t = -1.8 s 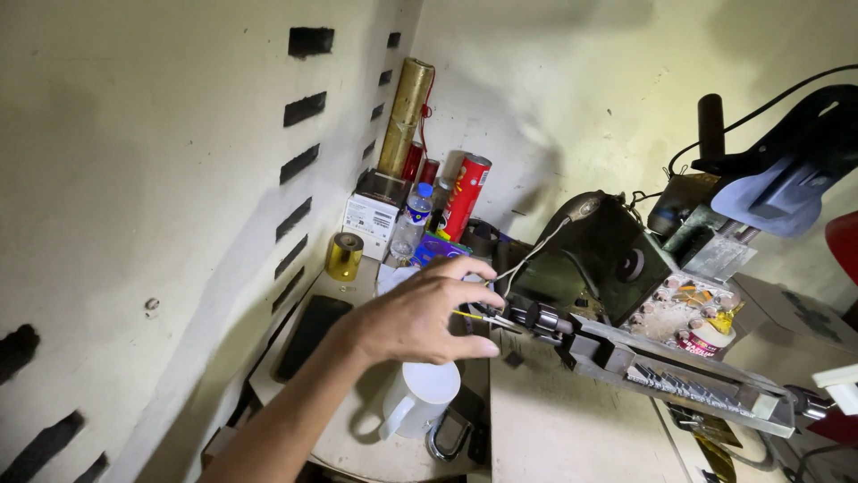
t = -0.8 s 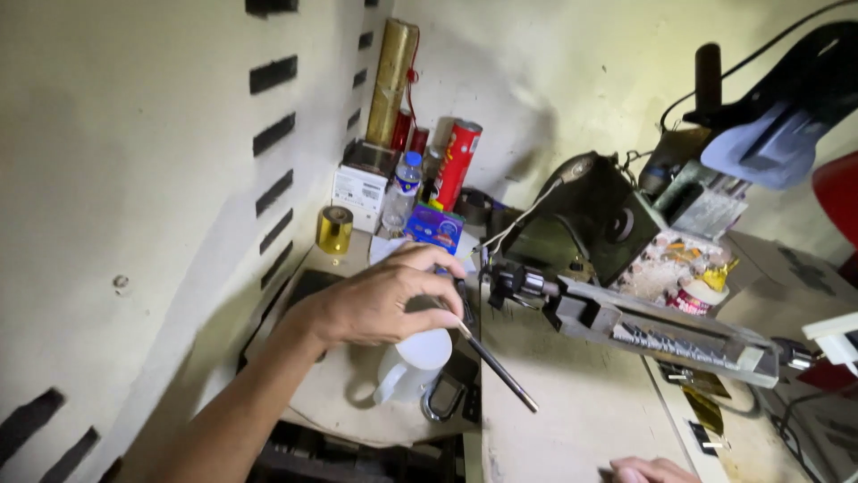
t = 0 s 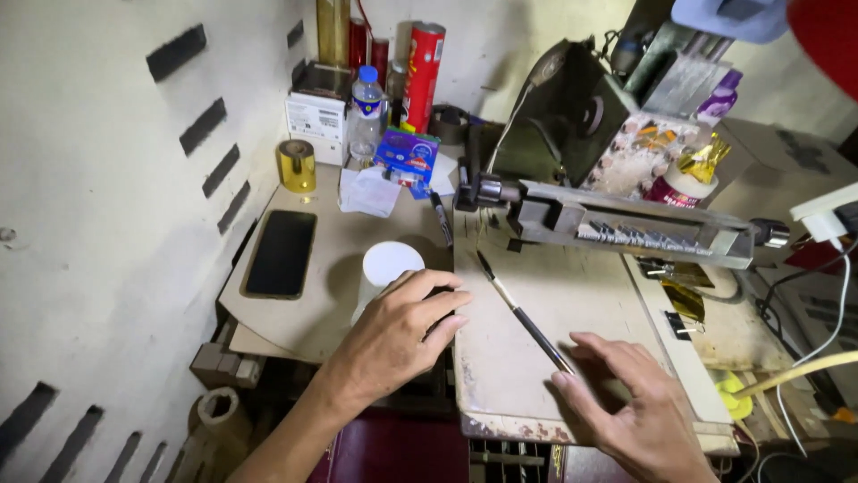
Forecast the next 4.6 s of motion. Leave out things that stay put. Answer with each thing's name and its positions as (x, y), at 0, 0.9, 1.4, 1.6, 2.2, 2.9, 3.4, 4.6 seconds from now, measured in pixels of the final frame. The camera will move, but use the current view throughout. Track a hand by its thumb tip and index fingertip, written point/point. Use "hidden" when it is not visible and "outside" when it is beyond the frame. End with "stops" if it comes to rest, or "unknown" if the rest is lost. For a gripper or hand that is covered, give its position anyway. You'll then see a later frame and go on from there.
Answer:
black heating rod with white wire leads: (523, 318) (573, 325) (577, 322) (573, 318) (576, 322) (573, 329) (573, 334) (581, 337)
piece of black tape: (531, 258) (531, 258) (531, 258) (531, 258) (531, 258) (533, 270) (565, 282) (566, 280)
left hand: (460, 322)/(469, 297) (525, 307)/(538, 285) (504, 292)/(521, 264) (496, 283)/(507, 259) (480, 279)/(517, 267) (515, 292)/(518, 277) (557, 277)/(554, 272) (562, 286)/(567, 280)
right hand: (564, 389)/(572, 339) (608, 372)/(605, 342) (608, 362)/(614, 343) (596, 354)/(605, 324) (608, 356)/(605, 348) (544, 286)/(541, 289) (577, 301)/(567, 277) (582, 277)/(564, 280)

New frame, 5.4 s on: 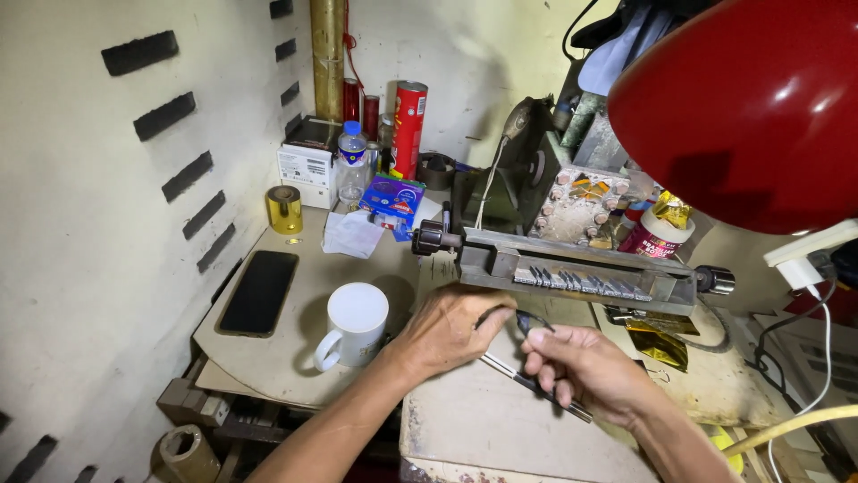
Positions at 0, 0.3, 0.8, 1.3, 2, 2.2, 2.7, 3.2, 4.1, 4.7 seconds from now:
piece of black tape: (528, 322) (533, 323) (526, 322) (514, 324) (529, 313) (532, 316) (532, 305) (526, 314) (514, 326) (510, 333)
left hand: (508, 312)/(512, 311) (505, 319)/(512, 323) (493, 321)/(505, 324) (501, 322)/(502, 317) (501, 318)/(512, 320) (503, 319)/(512, 319) (502, 315)/(506, 314) (516, 319)/(512, 316) (495, 325)/(518, 320) (497, 326)/(515, 318)
right hand: (532, 339)/(525, 358) (545, 327)/(536, 339) (547, 322)/(551, 347) (526, 338)/(520, 317) (531, 314)/(523, 327) (537, 315)/(529, 327) (539, 317)/(529, 335) (529, 321)/(520, 335) (531, 324)/(520, 321) (526, 333)/(513, 325)

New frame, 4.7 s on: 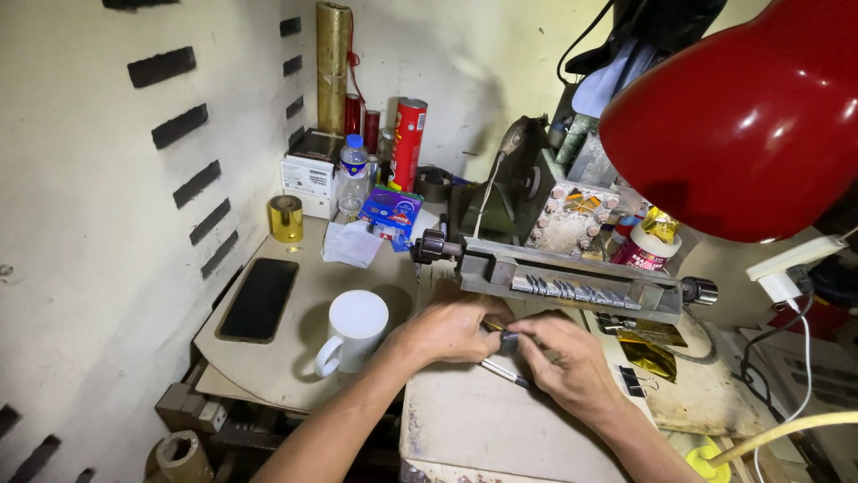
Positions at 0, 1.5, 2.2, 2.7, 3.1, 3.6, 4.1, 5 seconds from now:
black heating rod with white wire leads: (516, 380) (531, 378) (533, 378) (505, 362) (506, 361) (529, 376) stops
piece of black tape: (508, 341) (523, 327) (508, 312) (508, 312) (508, 312) (497, 322) (510, 315) (560, 337)
left hand: (495, 334)/(512, 327) (509, 322)/(510, 319) (500, 315)/(516, 311) (493, 307)/(500, 306) (490, 305)/(502, 304) (491, 307)/(504, 304) (494, 317)/(496, 315) (486, 314)/(505, 315)
right hand: (522, 341)/(510, 333) (552, 347)/(544, 338) (588, 400)/(581, 369) (504, 372)/(511, 363) (516, 366)/(517, 352) (524, 331)/(518, 322) (523, 324)/(538, 344) (568, 353)/(563, 342)

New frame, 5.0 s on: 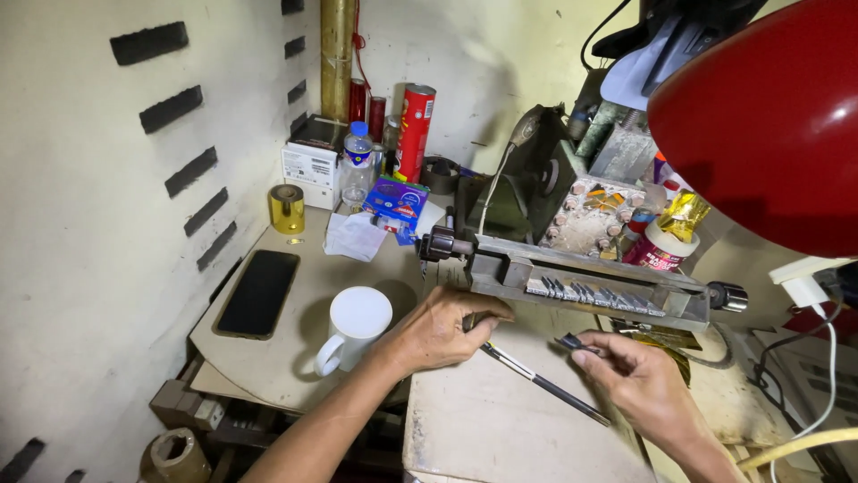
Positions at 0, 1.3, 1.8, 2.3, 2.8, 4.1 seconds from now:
left hand: (495, 318)/(515, 319) (503, 321)/(521, 314) (506, 322)/(510, 328) (505, 327)/(523, 328) (515, 337)/(524, 336) (520, 332)/(521, 329)
right hand: (580, 360)/(574, 347) (533, 330)/(523, 340) (541, 334)/(537, 355) (583, 359)/(568, 365) (558, 370)/(557, 369) (529, 340)/(521, 332)

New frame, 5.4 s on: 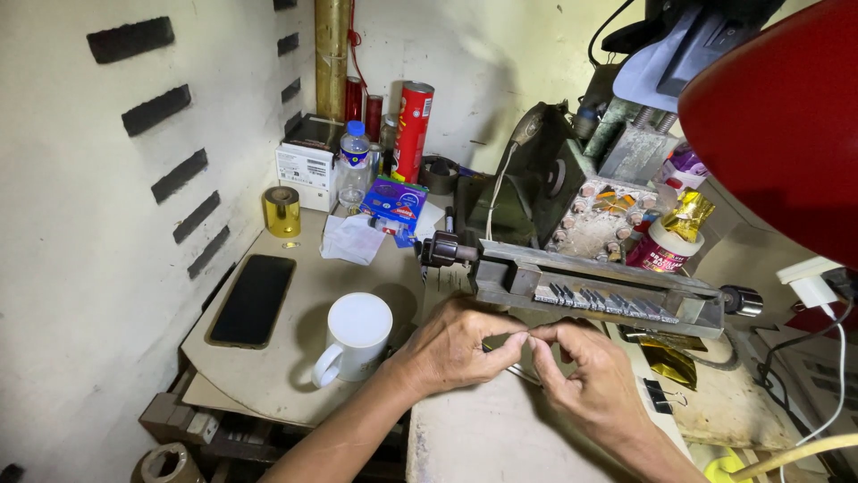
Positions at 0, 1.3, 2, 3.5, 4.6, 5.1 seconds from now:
black heating rod with white wire leads: (528, 378) (536, 381) (538, 379) (542, 382) (533, 359) (537, 359)
left hand: (520, 336)/(513, 351) (521, 337)/(510, 339) (524, 345)/(528, 338) (495, 325)/(524, 310) (510, 346)/(507, 339) (503, 341)/(502, 337)
right hand: (534, 348)/(530, 344) (534, 344)/(530, 352) (543, 346)/(540, 340) (557, 388)/(554, 372) (525, 370)/(530, 349) (525, 362)/(526, 355)

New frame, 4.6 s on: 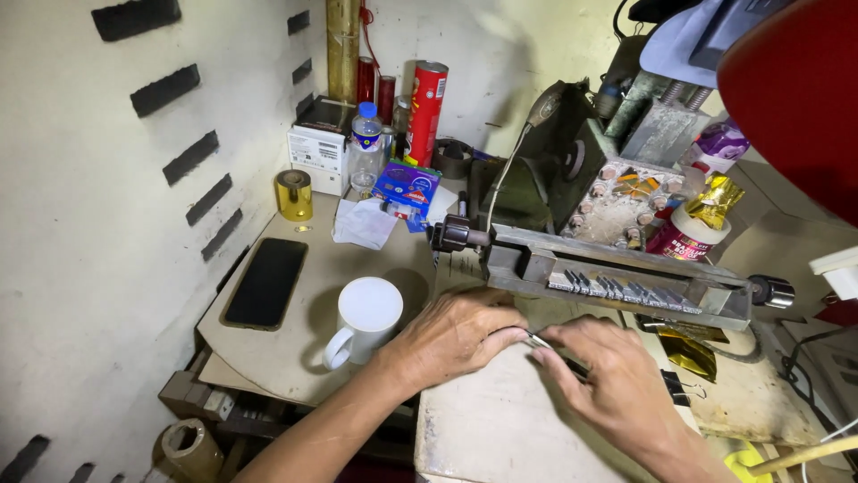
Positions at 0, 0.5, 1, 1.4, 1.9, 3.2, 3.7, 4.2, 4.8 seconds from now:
black heating rod with white wire leads: (547, 349) (551, 349) (547, 344) (542, 349) (544, 340) (547, 345) (546, 346) (564, 364) (574, 372)
left hand: (523, 336)/(520, 328) (516, 330)/(516, 326) (507, 336)/(530, 309) (477, 305)/(492, 299) (516, 336)/(511, 346) (521, 335)/(521, 324) (508, 334)/(509, 329) (500, 330)/(506, 327) (506, 340)/(506, 342)
right hand: (539, 360)/(545, 338) (538, 352)/(540, 344) (549, 352)/(548, 346) (544, 358)/(546, 353) (546, 354)/(555, 342) (547, 357)/(544, 346) (546, 360)/(541, 351) (563, 373)/(557, 337) (597, 362)/(578, 347)

